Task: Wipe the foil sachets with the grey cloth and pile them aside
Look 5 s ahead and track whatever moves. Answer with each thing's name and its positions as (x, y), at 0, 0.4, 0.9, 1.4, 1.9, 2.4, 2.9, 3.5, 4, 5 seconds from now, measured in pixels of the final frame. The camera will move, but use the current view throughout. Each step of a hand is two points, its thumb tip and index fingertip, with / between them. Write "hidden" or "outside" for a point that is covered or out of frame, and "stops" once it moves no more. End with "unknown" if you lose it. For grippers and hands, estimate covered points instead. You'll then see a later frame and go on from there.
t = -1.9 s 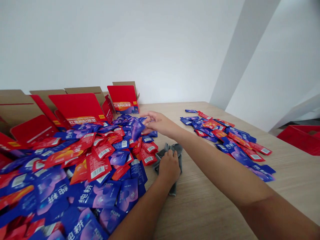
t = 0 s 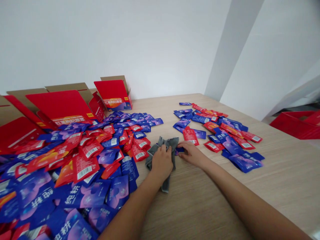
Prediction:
grey cloth: (163, 157) (167, 158) (161, 155) (159, 154) (163, 153) (169, 161) (164, 160) (169, 164) (168, 162) (161, 155)
blue foil sachet: (178, 151) (182, 153) (177, 154) (177, 152) (177, 152) (184, 154) (180, 157) (184, 155) (183, 154) (174, 140)
left hand: (167, 154)/(170, 147) (170, 155)/(175, 148) (166, 154)/(169, 146) (161, 153)/(163, 144) (162, 149)/(165, 141) (170, 158)/(173, 150) (171, 160)/(174, 151) (172, 160)/(175, 150) (171, 159)/(174, 150) (163, 154)/(164, 146)
right hand: (181, 155)/(176, 149) (185, 155)/(179, 152) (187, 157)/(179, 156) (185, 157)/(178, 151) (189, 151)/(179, 151) (185, 155)/(180, 150) (186, 153)/(182, 152) (184, 153)/(182, 154) (186, 154)/(182, 153) (168, 133)/(166, 133)

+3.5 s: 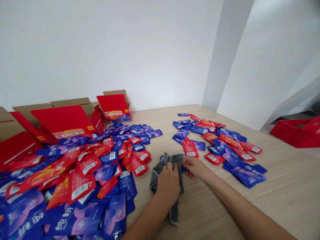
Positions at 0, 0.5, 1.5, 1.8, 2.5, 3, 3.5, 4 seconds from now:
grey cloth: (169, 179) (168, 176) (161, 169) (161, 169) (160, 166) (160, 168) (168, 176) (168, 178)
blue foil sachet: (184, 168) (183, 167) (173, 153) (113, 127) hidden hidden hidden hidden
red foil sachet: (190, 149) (190, 149) hidden hidden (184, 155) (178, 166) (185, 171) (183, 172)
left hand: (172, 174)/(175, 163) (171, 173)/(174, 163) (163, 167)/(164, 159) (163, 167)/(164, 158) (160, 164)/(161, 154) (166, 168)/(167, 159) (173, 172)/(177, 161) (174, 172)/(181, 171)
right hand: (185, 166)/(182, 167) (186, 167)/(183, 166) (166, 146)/(166, 146) (130, 129)/(125, 120) (185, 157)/(183, 147) (182, 169)/(173, 154) (184, 167)/(172, 154) (185, 169)/(173, 154)

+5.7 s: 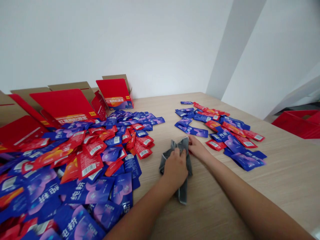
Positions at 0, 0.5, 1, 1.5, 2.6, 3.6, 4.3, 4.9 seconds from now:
grey cloth: (177, 164) (176, 167) (177, 166) (176, 165) (168, 156) (166, 155) (164, 146) (173, 156)
red foil sachet: hidden hidden (179, 133) (135, 125) stops
blue foil sachet: (185, 122) (185, 122) hidden hidden (183, 150) (181, 153) (180, 147) (187, 146)
left hand: (177, 159)/(181, 149) (182, 164)/(187, 153) (184, 166)/(187, 159) (184, 166)/(186, 159) (172, 154)/(175, 145) (172, 156)/(175, 145) (160, 142)/(162, 133) (176, 155)/(180, 145)
right hand: (186, 147)/(184, 141) (186, 147)/(184, 140) (182, 121)/(180, 120) (174, 121)/(174, 115) (186, 147)/(181, 142) (186, 151)/(183, 144) (196, 147)/(187, 148) (186, 152)/(180, 142)

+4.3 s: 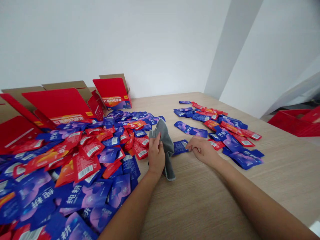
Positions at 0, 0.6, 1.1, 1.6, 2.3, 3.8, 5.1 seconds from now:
grey cloth: (164, 147) (172, 156) (166, 158) (164, 157) (165, 157) (172, 162) (175, 163)
blue foil sachet: (180, 147) (186, 146) (182, 151) (147, 143) (88, 131) stops
blue foil sachet: (183, 127) (183, 127) (183, 127) (183, 127) (177, 125) (165, 145) (166, 147)
left hand: (160, 143)/(162, 133) (176, 155)/(180, 145) (171, 156)/(173, 145) (169, 154)/(170, 148) (170, 155)/(170, 147) (176, 158)/(180, 149) (178, 158)/(181, 148)
right hand: (196, 147)/(187, 148) (186, 152)/(180, 142) (183, 154)/(179, 143) unknown

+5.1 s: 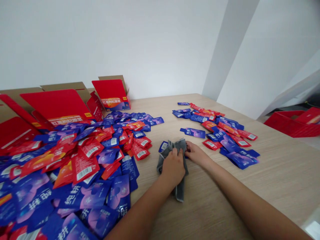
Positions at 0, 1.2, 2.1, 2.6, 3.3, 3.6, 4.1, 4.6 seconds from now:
grey cloth: (174, 163) (162, 155) (161, 154) (163, 154) (164, 154) (161, 150) (165, 156) (170, 163)
blue foil sachet: (164, 147) (123, 121) (71, 142) stops
blue foil sachet: (194, 133) hidden (179, 148) (178, 150) (178, 150) (177, 143) (178, 153) (166, 143)
left hand: (176, 159)/(179, 148) (164, 153)/(166, 145) (164, 153)/(166, 145) (167, 154)/(170, 144) (169, 155)/(170, 144) (158, 146)/(159, 137) (169, 153)/(172, 144) (172, 160)/(175, 148)
right hand: (183, 154)/(177, 146) (132, 114)/(129, 102) (183, 145)/(180, 140) (177, 148)/(176, 149) (178, 149)/(175, 147) (184, 144)/(181, 144) (178, 151)/(175, 145) (179, 154)/(175, 147)

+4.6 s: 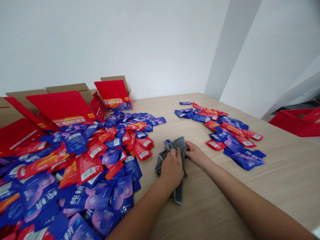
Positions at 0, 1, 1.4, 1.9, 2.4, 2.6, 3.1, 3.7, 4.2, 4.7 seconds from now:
grey cloth: (173, 163) (167, 157) (167, 155) (164, 152) (166, 156) (177, 161) (168, 156) (165, 149) (173, 157) (168, 151)
blue foil sachet: (168, 143) (90, 132) stops
red foil sachet: hidden (209, 126) (196, 136) (178, 149) (183, 149) (164, 150) (185, 153) (180, 147) (165, 142) (157, 144)
left hand: (175, 160)/(177, 148) (170, 155)/(171, 147) (169, 155)/(172, 145) (164, 149)/(166, 141) (170, 154)/(173, 145) (178, 158)/(182, 146) (171, 155)/(174, 146) (161, 145)/(163, 136) (176, 156)/(180, 144) (169, 149)/(173, 140)

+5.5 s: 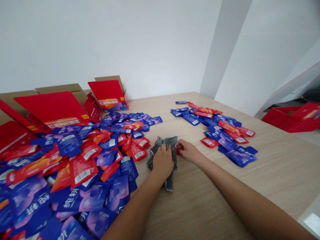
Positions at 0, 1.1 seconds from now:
red foil sachet: (178, 149) (147, 131)
right hand: (180, 152)/(175, 149) (145, 121)/(145, 117)

